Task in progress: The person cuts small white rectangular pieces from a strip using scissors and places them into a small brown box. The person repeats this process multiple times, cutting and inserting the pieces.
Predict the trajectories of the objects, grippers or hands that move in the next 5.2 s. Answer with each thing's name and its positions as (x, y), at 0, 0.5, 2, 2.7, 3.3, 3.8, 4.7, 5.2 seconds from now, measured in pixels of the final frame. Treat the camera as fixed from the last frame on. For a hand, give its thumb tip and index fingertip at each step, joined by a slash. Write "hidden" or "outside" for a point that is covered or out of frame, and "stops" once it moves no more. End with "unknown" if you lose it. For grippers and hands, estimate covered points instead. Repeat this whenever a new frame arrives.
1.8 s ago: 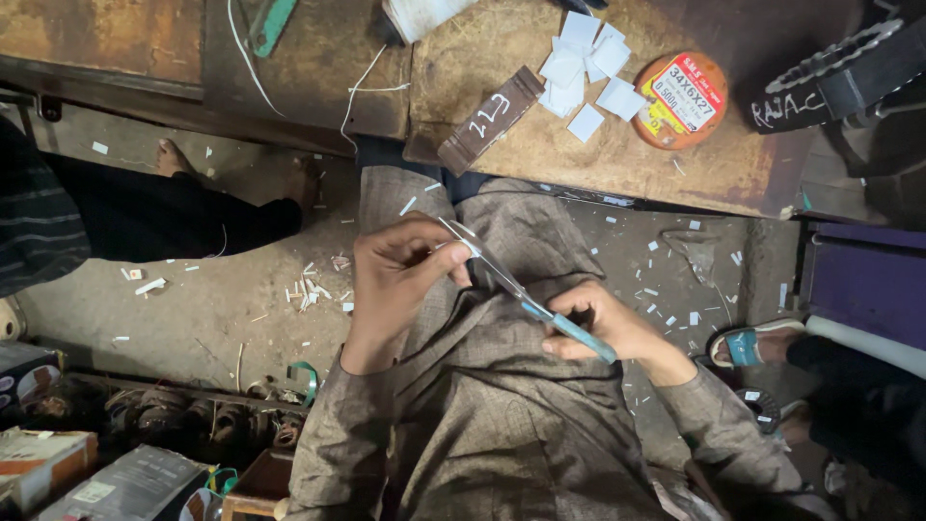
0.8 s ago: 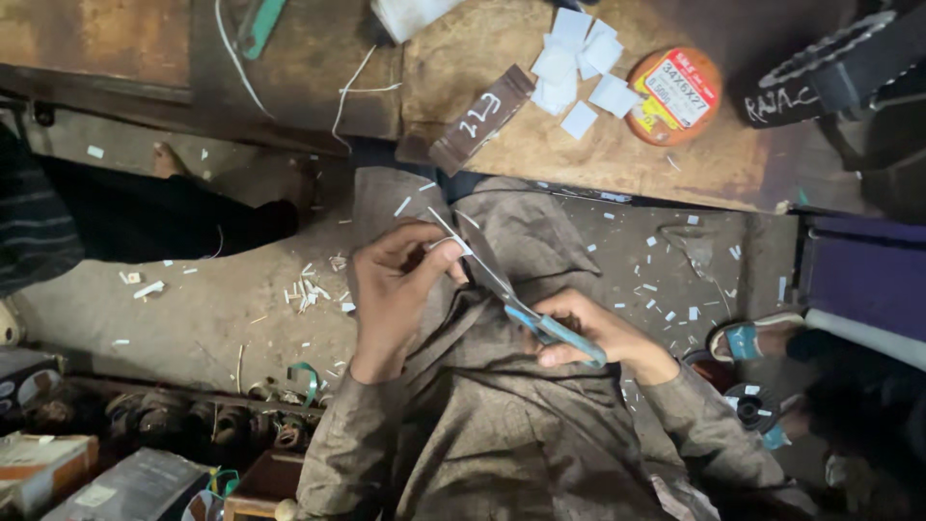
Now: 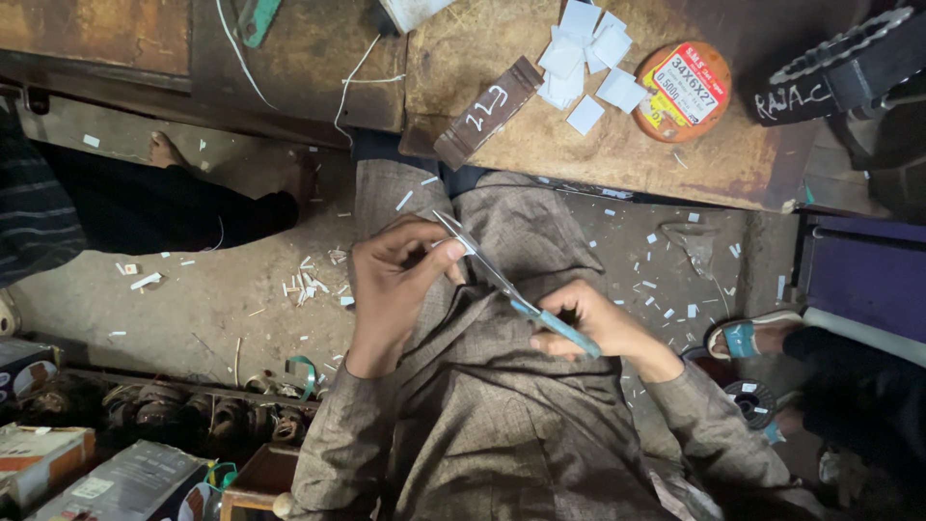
blue-handled scissors: (518, 300) (512, 298) (469, 311) stops
brown box-shaped stator marked 223: (488, 113) (488, 113) (488, 113) (488, 113) (454, 103) (460, 113) (450, 111) (505, 86)
small white paper piece: (462, 246) (462, 244) (509, 257) (547, 195) (470, 143) (468, 147) (464, 154) hidden
left hand: (457, 249)/(455, 241) (456, 246)/(453, 235) (490, 259)/(489, 251) (518, 171)/(507, 142) (468, 81)/(449, 44) (490, 115)/(458, 65) (469, 123)/(448, 64) (543, 90)/(509, 49)
right hand: (533, 346)/(544, 343) (527, 350)/(539, 343) (528, 260)/(532, 257) (550, 215)/(563, 201) (478, 153)/(490, 146) (485, 166)/(488, 150) (477, 158)/(504, 156) (545, 183)/(583, 143)

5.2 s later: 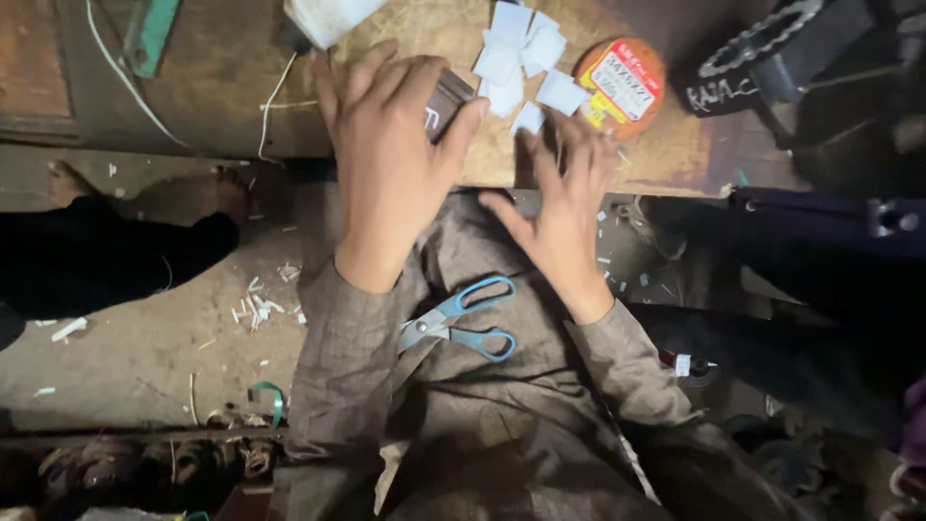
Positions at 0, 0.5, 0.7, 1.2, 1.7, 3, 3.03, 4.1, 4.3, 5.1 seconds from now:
blue-handled scissors: (433, 324) (433, 324) (433, 324) (433, 324) (433, 324) (436, 302) (435, 301) (436, 268) (449, 275) (439, 268)
brown box-shaped stator marked 223: (443, 104) (428, 130) stops
small white paper piece: (528, 120) (520, 170) (521, 171) (514, 175) (481, 251) (283, 237) (284, 235) (353, 208) (366, 210) (381, 222)
left hand: (483, 104)/(442, 64) (461, 260)/(449, 259) (460, 274)/(452, 255) (486, 255)/(474, 215) (482, 259)/(473, 239) (284, 249)/(288, 247) (285, 247)/(290, 245) (350, 221)/(356, 223) (366, 222)/(373, 228) (384, 235)/(388, 242)
right hand: (496, 193)/(529, 151) (517, 198)/(526, 185) (522, 197)/(525, 188) (514, 207)/(520, 195) (493, 257)/(501, 242) (490, 326)/(469, 286) (491, 326)/(469, 286) (437, 328)/(442, 312) (439, 328)/(451, 315) (438, 315)/(458, 308)

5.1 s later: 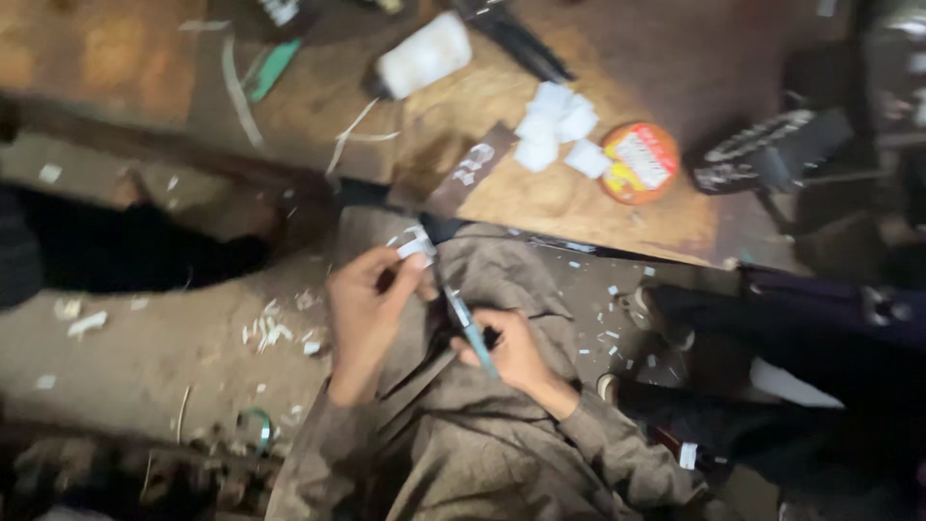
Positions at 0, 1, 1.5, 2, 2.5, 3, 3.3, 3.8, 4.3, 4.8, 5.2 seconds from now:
blue-handled scissors: (456, 304) (453, 317) (546, 264) (533, 263) (526, 263) (546, 269) (549, 278) (484, 330) (485, 338) (496, 341) (474, 330)
small white paper piece: (414, 249) (415, 269) (449, 276) (475, 309) (477, 308) (482, 301) (483, 301) (441, 279) (436, 286) (442, 295) (396, 272)
left hand: (415, 259)/(417, 267) (417, 274)/(416, 279) (456, 285)/(449, 286) (481, 315)/(468, 303) (479, 316)/(470, 300) (473, 312)/(466, 306) (484, 310)/(476, 294) (443, 284)/(430, 272) (438, 288)/(436, 279) (439, 296)/(436, 287) (399, 274)/(380, 258)
right hand: (450, 346)/(469, 343) (449, 352)/(464, 351) (497, 310)/(511, 295) (494, 311)/(508, 296) (496, 311)/(512, 300) (497, 307)/(516, 295) (498, 308)/(516, 299) (519, 403)/(495, 384) (502, 406)/(495, 378) (514, 394)/(521, 388) (489, 393)/(488, 378)

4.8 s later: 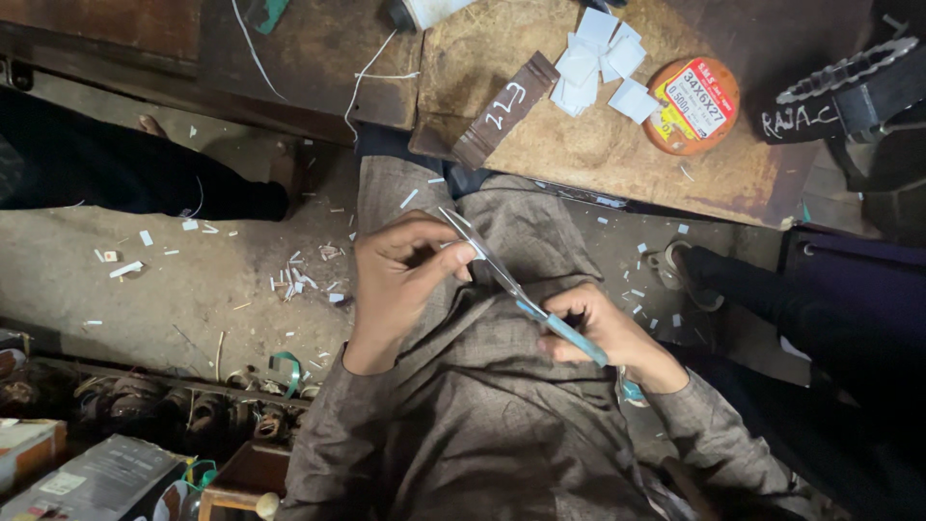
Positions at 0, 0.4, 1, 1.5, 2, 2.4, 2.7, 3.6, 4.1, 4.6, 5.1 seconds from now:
blue-handled scissors: (524, 298) (495, 287) (511, 299) (515, 299) (457, 322) stops
brown box-shaped stator marked 223: (505, 110) (505, 110) (505, 110) (505, 110) (505, 110) (505, 110) (505, 110) (505, 110) (511, 91) (440, 123) (452, 150)
small white paper piece: (470, 249) (421, 224) (473, 243) (468, 247) (384, 220) (513, 257) (511, 254) (512, 247) (528, 160) (463, 170) (483, 195)
left hand: (467, 250)/(464, 240) (425, 227)/(405, 209) (468, 240)/(468, 233) (464, 246)/(463, 240) (374, 234)/(363, 225) (498, 261)/(494, 249) (502, 255)/(495, 239) (507, 243)/(504, 243) (556, 77)/(540, 30) (429, 113)/(408, 69) (467, 173)/(424, 129)
right hand: (541, 352)/(548, 346) (515, 351)/(514, 336) (530, 367)/(520, 343) (532, 351)/(546, 348) (504, 343)/(497, 312) (529, 268)/(535, 253) (533, 262)/(538, 256) (532, 270)/(534, 246) (518, 165)/(529, 155) (470, 179)/(479, 168) (474, 199)/(484, 189)

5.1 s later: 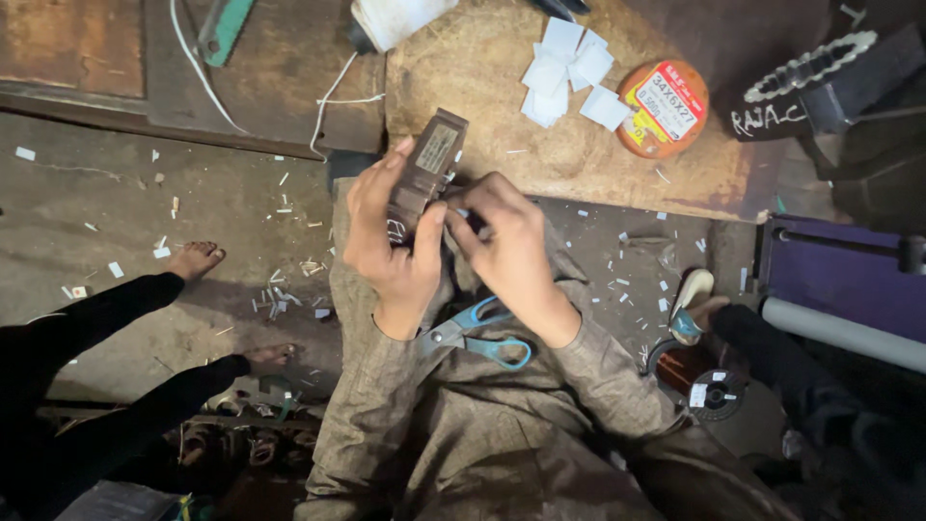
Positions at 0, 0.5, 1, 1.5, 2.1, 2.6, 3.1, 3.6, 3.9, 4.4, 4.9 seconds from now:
blue-handled scissors: (447, 334) (447, 334) (447, 334) (447, 334) (447, 334) (447, 334) (447, 334) (447, 334) (447, 334) (459, 329) (484, 289)
brown box-shaped stator marked 223: (424, 174) (421, 175) (413, 173) (412, 173) (450, 138) stops
small white paper piece: (460, 213) (437, 208) (427, 205) (425, 205) hidden hidden hidden hidden hidden hidden hidden
small white paper piece: (605, 109) (605, 109) (605, 109) (605, 109) (602, 106) (602, 106) (588, 109) (512, 239) (507, 260) (331, 215) (426, 214)
left hand: (441, 197)/(393, 157) (419, 207)/(379, 165) (405, 208)/(364, 162) (396, 216)/(361, 157) (431, 167)/(406, 119) (373, 238)/(363, 177) (486, 259)/(483, 254) (513, 248)/(502, 223) (497, 265)/(492, 253) (342, 227)/(344, 220) (424, 226)/(431, 226)
right hand: (452, 217)/(460, 207) (448, 224)/(460, 211) (440, 221)/(449, 211) (441, 215)/(452, 208) (601, 112)/(620, 80) (597, 115)/(612, 90) (608, 125)/(622, 113) (527, 245)/(528, 233) (517, 275)/(523, 254) (515, 343)/(493, 314) (476, 346)/(486, 313)

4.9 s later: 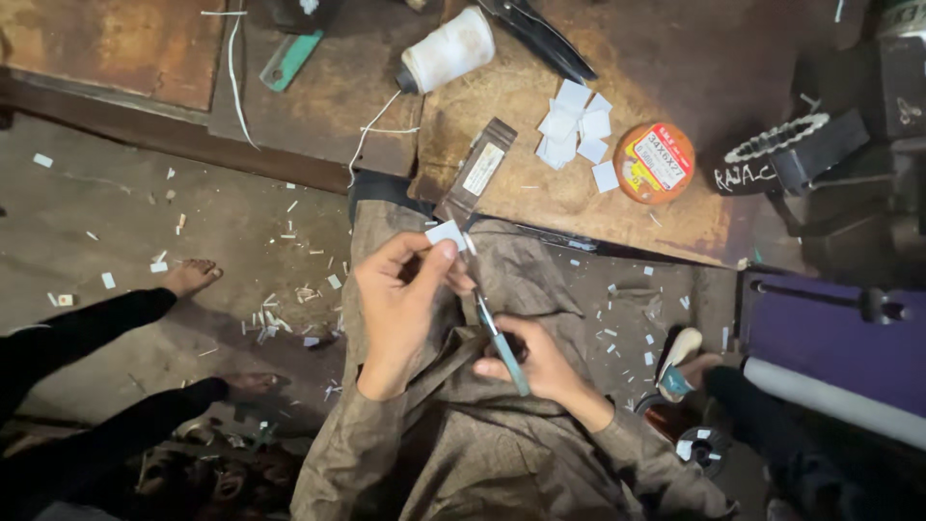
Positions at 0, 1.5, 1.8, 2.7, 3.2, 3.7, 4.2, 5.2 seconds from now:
blue-handled scissors: (486, 317) (539, 290) (545, 235) (491, 330) (497, 335) (499, 335) (486, 320) (505, 336)
small white paper piece: (446, 236) (468, 275) (477, 284) (431, 268) (437, 279) (440, 278) (433, 263) (447, 288)
left hand: (444, 246)/(449, 247) (477, 282)/(471, 282) (480, 287)/(478, 278) (440, 270)/(434, 260) (438, 278)/(438, 271) (438, 280)/(434, 262) (429, 264)/(424, 250) (446, 286)/(445, 281)
right hand: (476, 370)/(487, 340) (503, 312)/(515, 293) (498, 280)/(505, 263) (517, 392)/(496, 369) (514, 392)/(518, 382) (511, 385)/(519, 382) (508, 375)/(504, 367) (518, 386)/(530, 380)

